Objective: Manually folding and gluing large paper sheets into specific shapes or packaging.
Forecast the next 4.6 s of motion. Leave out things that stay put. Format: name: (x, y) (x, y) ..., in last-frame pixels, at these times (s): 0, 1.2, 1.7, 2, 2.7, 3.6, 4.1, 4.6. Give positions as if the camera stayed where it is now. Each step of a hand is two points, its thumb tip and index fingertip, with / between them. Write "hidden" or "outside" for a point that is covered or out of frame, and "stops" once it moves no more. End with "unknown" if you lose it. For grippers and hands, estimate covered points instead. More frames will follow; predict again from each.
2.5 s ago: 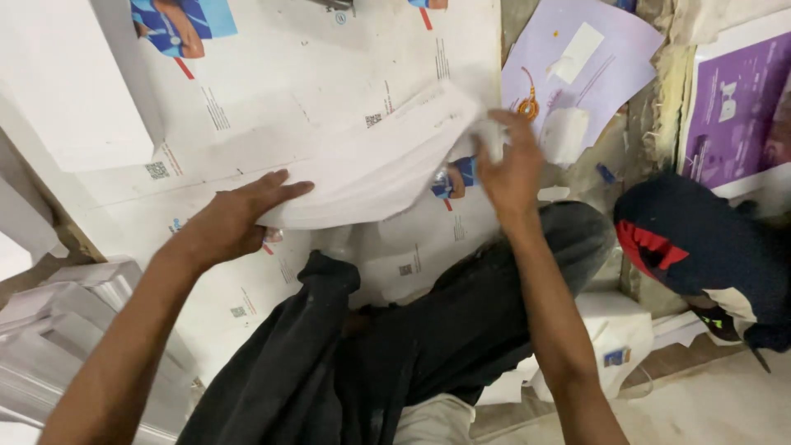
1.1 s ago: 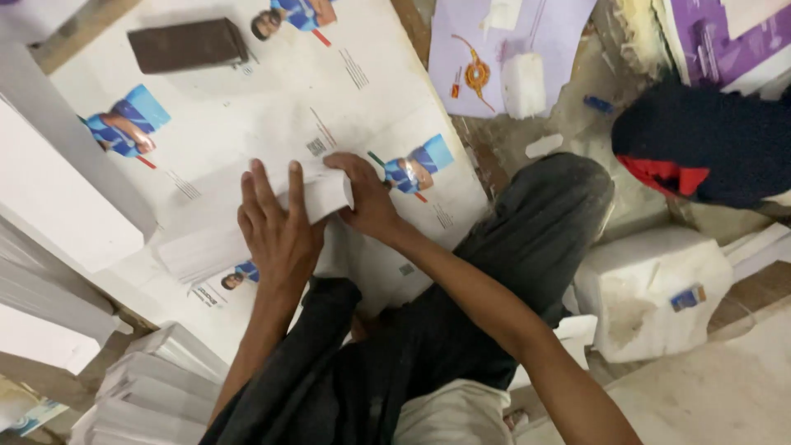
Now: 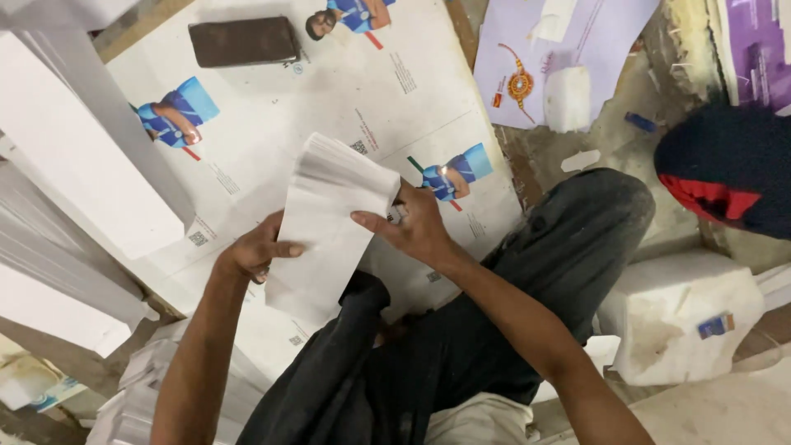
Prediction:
stack of long white envelopes: (328, 222) (369, 191) (361, 182) (373, 152) (368, 182) (374, 169) (379, 163) (381, 169)
left hand: (316, 248)/(320, 202) (331, 216)/(340, 176) (363, 161)/(362, 141) (364, 172)/(357, 132) (368, 189)/(369, 145) (369, 193)/(371, 176) (343, 188)/(335, 178) (330, 186)/(314, 168)
right hand: (358, 216)/(365, 192) (336, 254)/(350, 214) (401, 150)/(433, 110) (419, 130)/(455, 93) (473, 182)/(493, 151) (420, 196)/(433, 144) (425, 179)/(447, 193) (422, 178)/(438, 194)

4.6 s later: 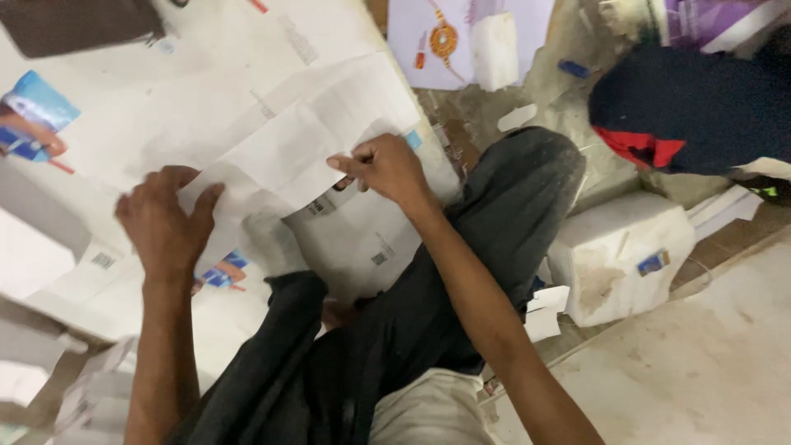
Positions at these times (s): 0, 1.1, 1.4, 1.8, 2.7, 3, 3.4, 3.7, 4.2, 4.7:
stack of long white envelopes: (284, 158) (278, 157) (260, 172) (270, 170) (233, 144) (246, 144) (236, 158) (223, 147) (237, 152) (253, 165)
small white glue sponge: (494, 52) (382, 79) (367, 129) (423, 96) (394, 70) (350, 64) (315, 74) (380, 55) (404, 80) (460, 37)
left hand: (226, 186)/(202, 167) (324, 155)/(291, 110) (332, 144)/(287, 93) (350, 170)/(301, 99) (331, 151)/(271, 77) (331, 166)/(266, 86) (325, 166)/(259, 77) (314, 164)/(246, 69) (320, 170)/(249, 77) (330, 180)/(261, 96)
right hand: (334, 161)/(356, 178) (403, 92)/(427, 49) (379, 132)/(390, 98) (400, 111)/(417, 74) (387, 82)/(409, 41) (341, 90)/(351, 42) (301, 90)/(314, 42) (371, 73)/(390, 28) (390, 97)/(427, 62) (380, 147)/(367, 115)

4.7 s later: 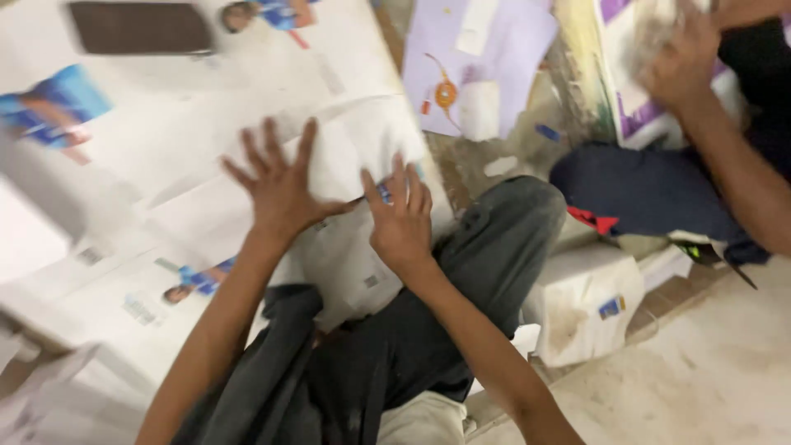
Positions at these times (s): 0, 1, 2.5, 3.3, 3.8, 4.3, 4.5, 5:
stack of long white envelopes: (284, 179) (236, 150) (237, 169) (258, 175) (335, 154) (296, 194) (211, 177) (211, 176)
left hand: (353, 206)/(307, 119) (267, 175)/(253, 143) (207, 195)/(200, 157) (274, 234)/(261, 163) unknown

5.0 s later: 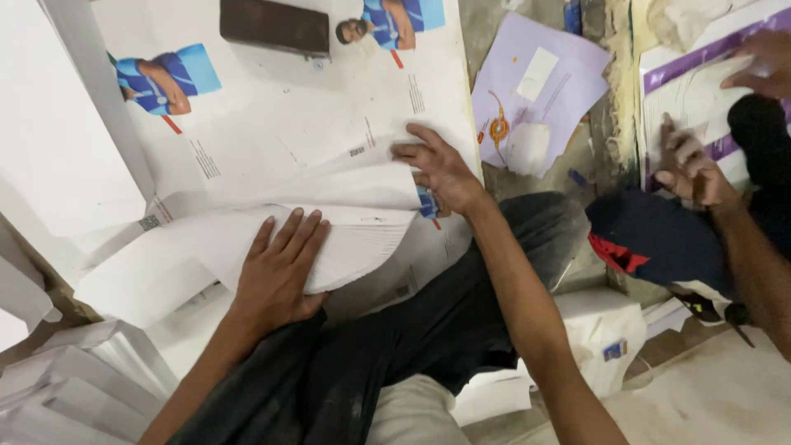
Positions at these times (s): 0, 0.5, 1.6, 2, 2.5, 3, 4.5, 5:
stack of long white envelopes: (266, 237) (257, 254) (263, 252) (261, 249) (250, 247) (251, 246) (255, 251) (246, 240)
left hand: (323, 299)/(324, 226) (321, 306)/(328, 235) (319, 308)/(324, 242) (321, 307)/(324, 242) (323, 297)/(328, 235) (319, 304)/(318, 238) (326, 299)/(329, 239) (324, 289)/(324, 231)
right hand: (411, 169)/(399, 154) (383, 198)/(388, 173) (388, 187)/(380, 151) (398, 196)/(385, 165) (385, 183)/(375, 163) (389, 197)/(376, 163) (368, 196)/(368, 175) (382, 196)/(371, 155)

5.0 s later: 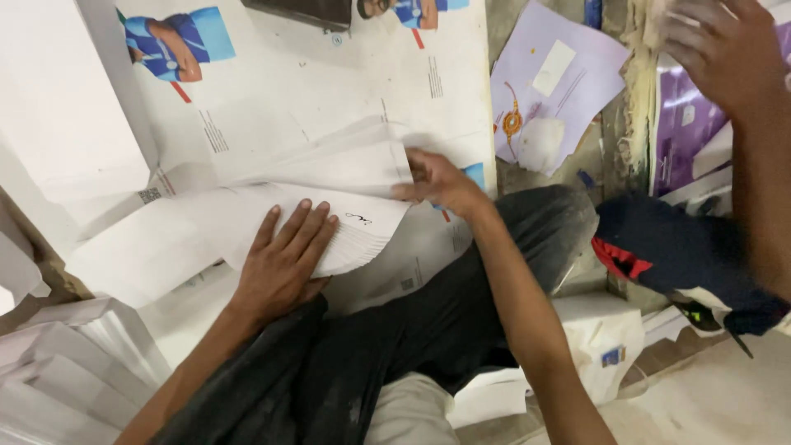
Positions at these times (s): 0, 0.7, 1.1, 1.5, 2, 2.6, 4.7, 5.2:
stack of long white envelopes: (253, 220) (256, 219) (253, 230) (253, 214) (259, 222) (252, 215) (235, 166) (235, 161)
left hand: (328, 276)/(333, 217) (329, 282)/(336, 224) (326, 284)/(332, 225) (322, 273)/(326, 213) (321, 269)/(324, 212) (319, 269)/(321, 208) (312, 192)/(300, 174) (286, 247)/(280, 190)
right hand: (394, 187)/(387, 144) (369, 179)/(372, 151) (387, 175)/(384, 132) (394, 170)/(385, 136) (381, 172)/(383, 142) (389, 173)/(388, 151) (366, 119)/(350, 98) (362, 131)/(354, 122)

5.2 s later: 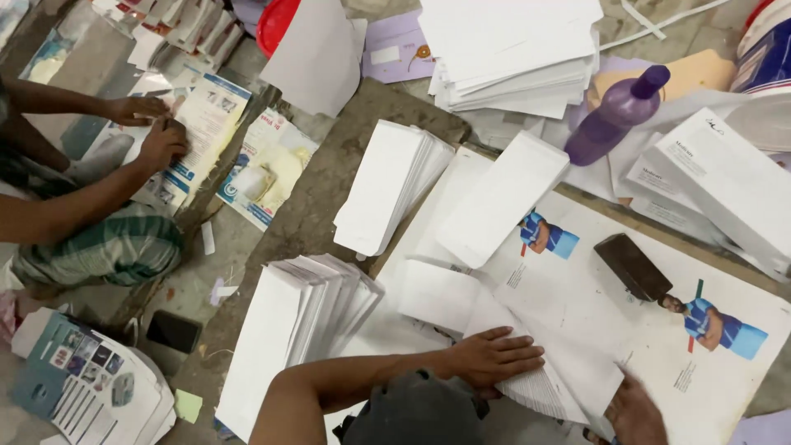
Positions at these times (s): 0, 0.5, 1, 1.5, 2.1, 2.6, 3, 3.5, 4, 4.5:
stack of long white envelopes: (507, 336) (504, 347) (517, 364) (509, 356) (516, 359) (506, 363) (505, 361) (511, 354) (501, 346) (505, 350)
left hand: (500, 406)/(540, 372) (503, 407)/(543, 370) (513, 428)/(559, 396) (519, 426)/(560, 394) (520, 422)/(557, 392) (513, 418)/(554, 394) (514, 428)/(557, 398) (512, 425)/(553, 387) (513, 415)/(553, 384) (518, 413)/(551, 382)
right hand: (596, 400)/(592, 390) (608, 393)/(607, 372) (642, 413)/(630, 389) (618, 419)/(630, 410) (609, 424)/(616, 399) (594, 412)/(605, 404) (600, 413)/(610, 397) (609, 399)/(608, 387) (593, 397)/(606, 390) (607, 397)/(612, 378)

